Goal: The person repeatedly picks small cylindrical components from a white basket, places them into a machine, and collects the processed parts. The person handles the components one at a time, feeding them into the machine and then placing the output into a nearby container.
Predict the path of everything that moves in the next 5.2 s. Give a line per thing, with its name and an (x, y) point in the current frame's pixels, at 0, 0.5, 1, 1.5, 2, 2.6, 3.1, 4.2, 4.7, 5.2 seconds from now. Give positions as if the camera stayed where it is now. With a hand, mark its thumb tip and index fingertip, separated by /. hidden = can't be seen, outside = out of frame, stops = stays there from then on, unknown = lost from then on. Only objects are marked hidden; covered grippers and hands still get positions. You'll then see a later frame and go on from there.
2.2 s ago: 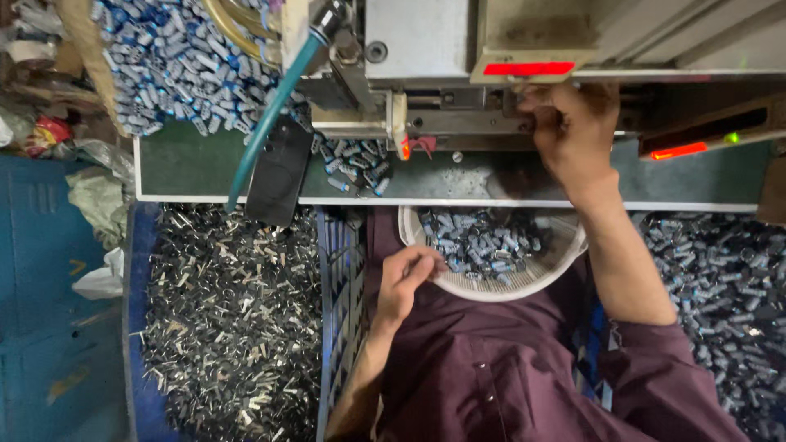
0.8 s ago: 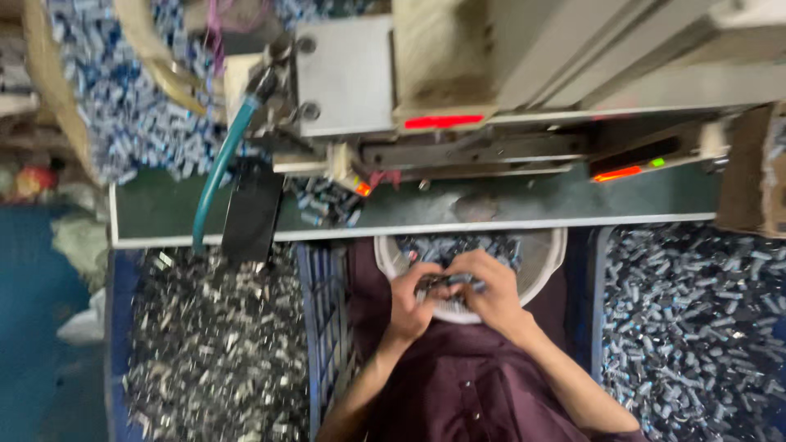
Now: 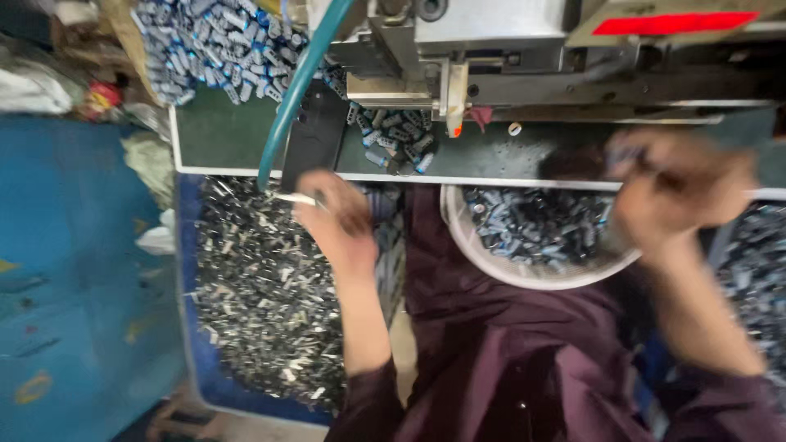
left hand: (302, 200)/(323, 189) outside outside outside outside (325, 132)/(324, 127) (523, 235)/(520, 228) (492, 241)/(492, 226) (517, 241)/(518, 233) (542, 245)/(535, 229)
right hand: (641, 145)/(679, 150) (622, 116)/(619, 95) (484, 265)/(476, 241) (482, 271)/(469, 249) (477, 275)/(463, 252) (501, 250)/(512, 233) (581, 248)/(600, 239) outside outside (566, 245)/(570, 230)

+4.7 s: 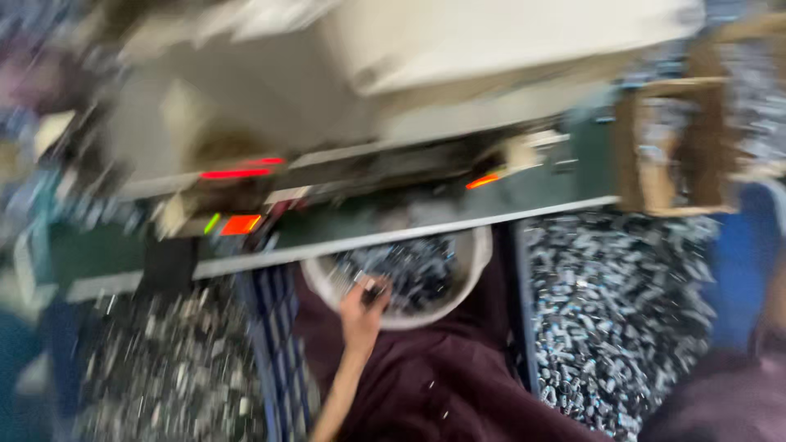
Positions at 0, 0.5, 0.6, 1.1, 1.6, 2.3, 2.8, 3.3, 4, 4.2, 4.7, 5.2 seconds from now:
small blue cylindrical component: hidden (392, 293) (388, 292) (392, 287) (406, 264) (371, 148) hidden hidden hidden hidden hidden hidden
small blue cylindrical component: hidden hidden hidden hidden hidden hidden hidden (382, 294) (363, 145) hidden hidden hidden
left hand: (387, 293)/(386, 286) (383, 296)/(375, 283) (377, 295)/(366, 283) (369, 335)/(360, 335) (323, 332)/(317, 329) (375, 271)/(371, 254) (377, 318)/(363, 317) (368, 298)/(366, 289) (355, 310)/(355, 310) (358, 305)/(353, 294) (356, 301)/(351, 290) (338, 330)/(334, 324)
right hand: (692, 120)/(739, 75) (409, 290)/(406, 277) (398, 300)/(399, 283) (394, 293)/(402, 277) (406, 264)/(421, 251) (382, 153)/(368, 143) (374, 311)/(370, 297) (380, 292)/(375, 286) (378, 140)/(360, 138) (395, 176)/(377, 178) (385, 292)/(376, 288) (378, 292)/(384, 281)

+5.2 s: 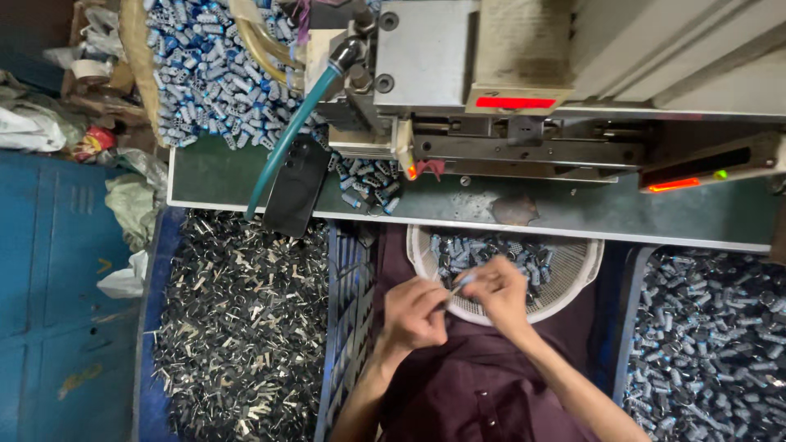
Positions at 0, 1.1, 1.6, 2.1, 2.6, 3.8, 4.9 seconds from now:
small blue cylindrical component: hidden hidden hidden (485, 277) (526, 133) hidden hidden
left hand: (433, 306)/(434, 299) (439, 285)/(439, 281) (460, 265)/(460, 257) (472, 287)/(470, 283) (450, 272)/(457, 281) (462, 278)/(463, 266) (463, 263)/(463, 255)
right hand: (469, 282)/(479, 273) (504, 273)/(504, 267) (487, 284)/(492, 262) (487, 277)/(505, 270) (550, 138)/(548, 139) (490, 269)/(498, 253) (559, 214)/(544, 209)

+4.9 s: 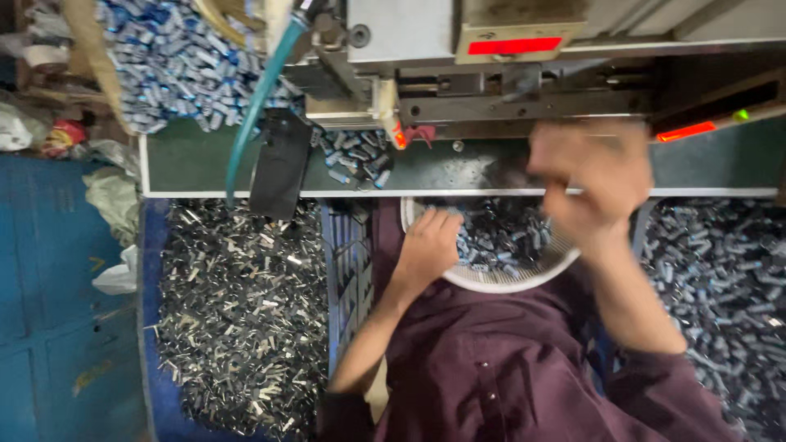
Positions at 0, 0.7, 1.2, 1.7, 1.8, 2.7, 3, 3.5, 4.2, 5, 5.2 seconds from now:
small blue cylindrical component: hidden hidden hidden hidden hidden (497, 246) (512, 218) (526, 81) hidden hidden hidden
small blue cylindrical component: hidden hidden hidden hidden hidden hidden hidden hidden (486, 237) (539, 75) (530, 78)
left hand: (460, 229)/(460, 222) (433, 228)/(436, 221) (460, 238)/(466, 234) (449, 239)/(452, 235) (455, 243)/(456, 238) (487, 250)/(481, 242) (464, 253)/(458, 247) (430, 241)/(444, 245) (469, 249)/(464, 242) (334, 272)/(355, 262) (357, 265)/(385, 262)
right hand: (560, 169)/(544, 164) (491, 239)/(491, 228) (462, 256)/(466, 227) (483, 271)/(468, 243) (481, 272)/(470, 245) (499, 251)/(516, 244) (508, 220)/(532, 207) (549, 84)/(531, 75) (485, 245)/(487, 230) (560, 72)/(564, 74) (551, 75)/(544, 64)

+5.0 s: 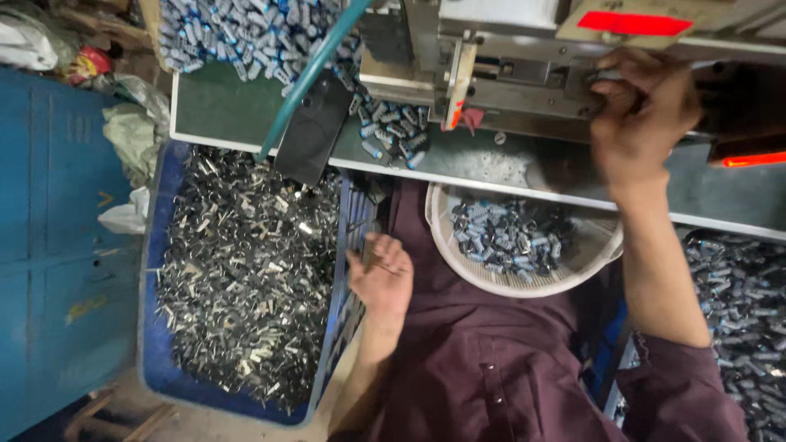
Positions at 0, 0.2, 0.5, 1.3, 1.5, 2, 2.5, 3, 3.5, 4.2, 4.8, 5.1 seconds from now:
small blue cylindrical component: hidden hidden hidden hidden hidden (521, 244) (614, 132) hidden hidden hidden hidden hidden
small blue cylindrical component: hidden hidden hidden hidden hidden hidden hidden hidden hidden (498, 245) (560, 189) (593, 74)
left hand: (345, 246)/(369, 240) (373, 243)/(401, 244) (469, 333)/(489, 310) (510, 225)/(512, 216) (510, 241)/(520, 232) (499, 251)/(516, 243) (489, 251)/(497, 243) (478, 250)/(476, 256) (466, 245)/(467, 252) (483, 254)/(485, 250) (309, 267)/(311, 260) (311, 259)/(328, 259)
right hand: (627, 78)/(634, 79) (617, 78)/(614, 65) (600, 167)/(589, 169) (550, 229)/(557, 217) (538, 247)/(539, 231) (522, 247)/(534, 243) (614, 137)/(652, 129) (625, 157)/(614, 144) outside (500, 248)/(514, 231) (561, 181)/(579, 183) (617, 88)/(621, 78)

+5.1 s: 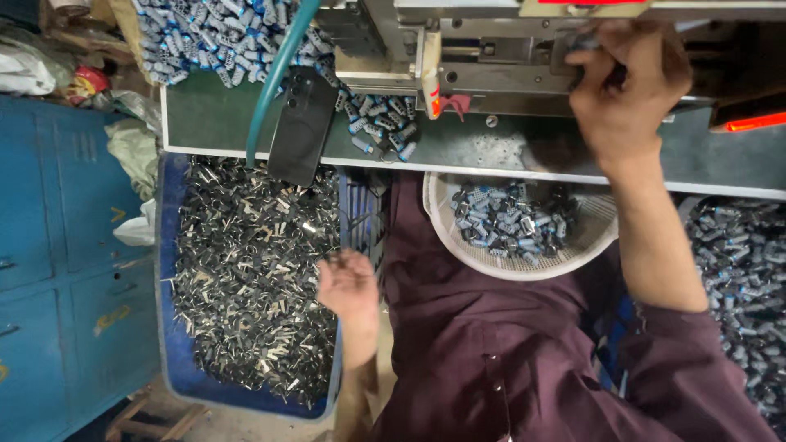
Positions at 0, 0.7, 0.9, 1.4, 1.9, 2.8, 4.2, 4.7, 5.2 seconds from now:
small blue cylindrical component: hidden hidden hidden hidden hidden hidden (486, 223) (504, 201) (574, 32)
left hand: (315, 257)/(332, 256) (488, 232)/(489, 227) (515, 208)/(515, 191) (511, 217)/(517, 205) (386, 257)/(392, 247) (512, 240)/(506, 234) (489, 227)/(487, 218) (463, 242)/(468, 238) (446, 232)/(459, 231)
right hand: (610, 56)/(612, 45) (539, 242)/(536, 238) (552, 237)/(554, 235) (561, 234)/(566, 230) (533, 236)/(529, 215) (522, 244)/(539, 232) (498, 226)/(496, 222) (508, 206)/(523, 201) (581, 50)/(585, 21)

